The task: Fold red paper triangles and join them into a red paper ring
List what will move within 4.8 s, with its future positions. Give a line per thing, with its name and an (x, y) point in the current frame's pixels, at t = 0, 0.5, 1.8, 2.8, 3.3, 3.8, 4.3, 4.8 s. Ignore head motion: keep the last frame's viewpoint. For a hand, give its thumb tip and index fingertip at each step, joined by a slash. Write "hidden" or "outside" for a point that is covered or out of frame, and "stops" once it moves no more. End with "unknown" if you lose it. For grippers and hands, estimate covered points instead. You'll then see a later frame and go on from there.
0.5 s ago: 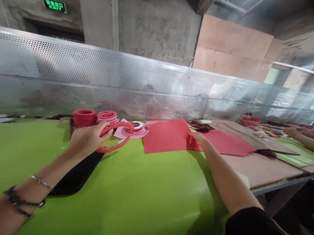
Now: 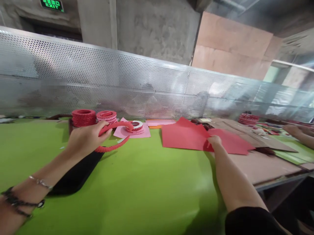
red folded paper ring: (114, 134) (115, 135) (138, 148) stops
red paper sheet: (185, 135) (202, 133) (198, 135) stops
left hand: (107, 129)/(104, 129) (106, 129)/(104, 129) (129, 138)/(130, 125) (133, 148)/(141, 154) (136, 152)/(140, 156) (136, 152)/(141, 153) (137, 153)/(142, 152) (138, 152)/(141, 156)
right hand: (202, 133)/(204, 132) (204, 131)/(203, 130) (150, 144)/(143, 140) (144, 154)/(141, 155) (144, 154)/(140, 157) (144, 152)/(141, 155) stops

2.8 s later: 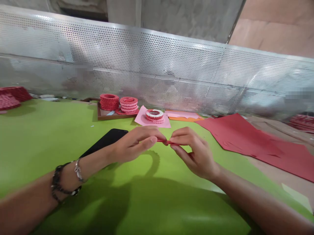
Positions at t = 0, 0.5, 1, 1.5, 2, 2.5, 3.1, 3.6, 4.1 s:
left hand: (161, 137)/(166, 145) (163, 142)/(165, 147) (162, 142)/(166, 144) (162, 143)/(167, 143) (164, 142)/(166, 146) (167, 145)/(161, 153) (161, 127)/(154, 144) (156, 132)/(156, 123) (155, 133)/(154, 132)
right hand: (172, 146)/(169, 146) (171, 145)/(167, 149) (171, 144)/(167, 147) (172, 142)/(168, 146) (172, 144)/(168, 146) (174, 147)/(170, 150) (173, 137)/(168, 130) (173, 135)/(167, 125) (175, 138)/(166, 132)

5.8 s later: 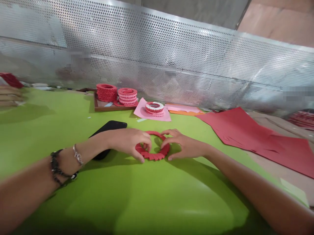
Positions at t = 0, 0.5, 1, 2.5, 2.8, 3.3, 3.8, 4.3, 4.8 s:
left hand: (144, 162)/(147, 154) (150, 161)/(147, 157) (146, 162)/(150, 151) (143, 153)/(147, 151) (143, 152)/(147, 151) (143, 153)/(148, 151) (144, 153)/(147, 151) (145, 157)/(148, 154) (143, 156)/(148, 151)

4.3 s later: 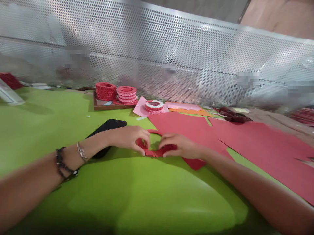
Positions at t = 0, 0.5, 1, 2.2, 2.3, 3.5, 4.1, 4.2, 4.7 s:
red folded paper ring: (156, 144) (156, 144) (155, 144) (155, 144) (155, 144) (162, 137) (159, 134) (159, 133) (161, 142)
left hand: (145, 156)/(147, 152) (142, 154)/(147, 149) (144, 154)/(146, 151) (143, 153)/(145, 151) (142, 153)/(145, 150) (158, 138)/(154, 139) (157, 132)/(155, 133) (158, 132)/(155, 133) (161, 144)/(158, 143)
right hand: (161, 157)/(158, 154) (163, 157)/(159, 154) (161, 157)/(158, 155) (161, 158)/(159, 154) (161, 158)/(159, 154) (163, 141)/(165, 147) (165, 136)/(167, 139) (165, 136)/(168, 140) (163, 144)/(166, 145)

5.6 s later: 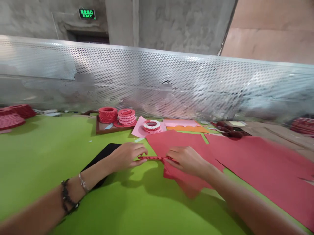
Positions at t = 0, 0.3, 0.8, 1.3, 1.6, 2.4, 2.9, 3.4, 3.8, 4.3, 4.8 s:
red folded paper ring: (156, 159) (158, 152) (154, 161) (154, 165) (152, 165) (152, 165) (151, 166) stops
left hand: (146, 158)/(145, 156) (144, 154)/(146, 144) (146, 163)/(143, 140) (148, 182)/(150, 148) (149, 183)/(151, 151) (141, 180)/(149, 152) (142, 181)/(151, 152) (145, 182)/(147, 177) (146, 182)/(146, 178) (144, 193)/(150, 177) (147, 187)/(149, 178)
right hand: (166, 159)/(170, 162) (168, 152)/(171, 157) (165, 161)/(165, 143) (164, 178)/(157, 155) (163, 179)/(157, 158) (162, 176)/(157, 157) (162, 177)/(156, 159) (158, 181)/(156, 176) (157, 182)/(158, 178) (164, 185)/(158, 176) (156, 184)/(157, 179)

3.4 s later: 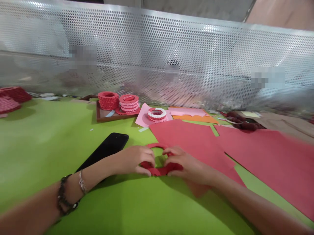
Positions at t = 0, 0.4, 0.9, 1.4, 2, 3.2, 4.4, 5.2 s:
left hand: (151, 177)/(153, 171) (152, 177)/(153, 171) (150, 189)/(156, 171) (153, 181)/(155, 172) (148, 178)/(151, 169) (148, 178)/(149, 169) (147, 173)/(146, 166) (152, 174)/(159, 141)
right hand: (165, 176)/(162, 171) (164, 177)/(164, 173) (172, 181)/(165, 172) (163, 179)/(164, 174) (163, 183)/(163, 174) (163, 178)/(160, 173) (162, 174)/(159, 170) (163, 175)/(159, 147)

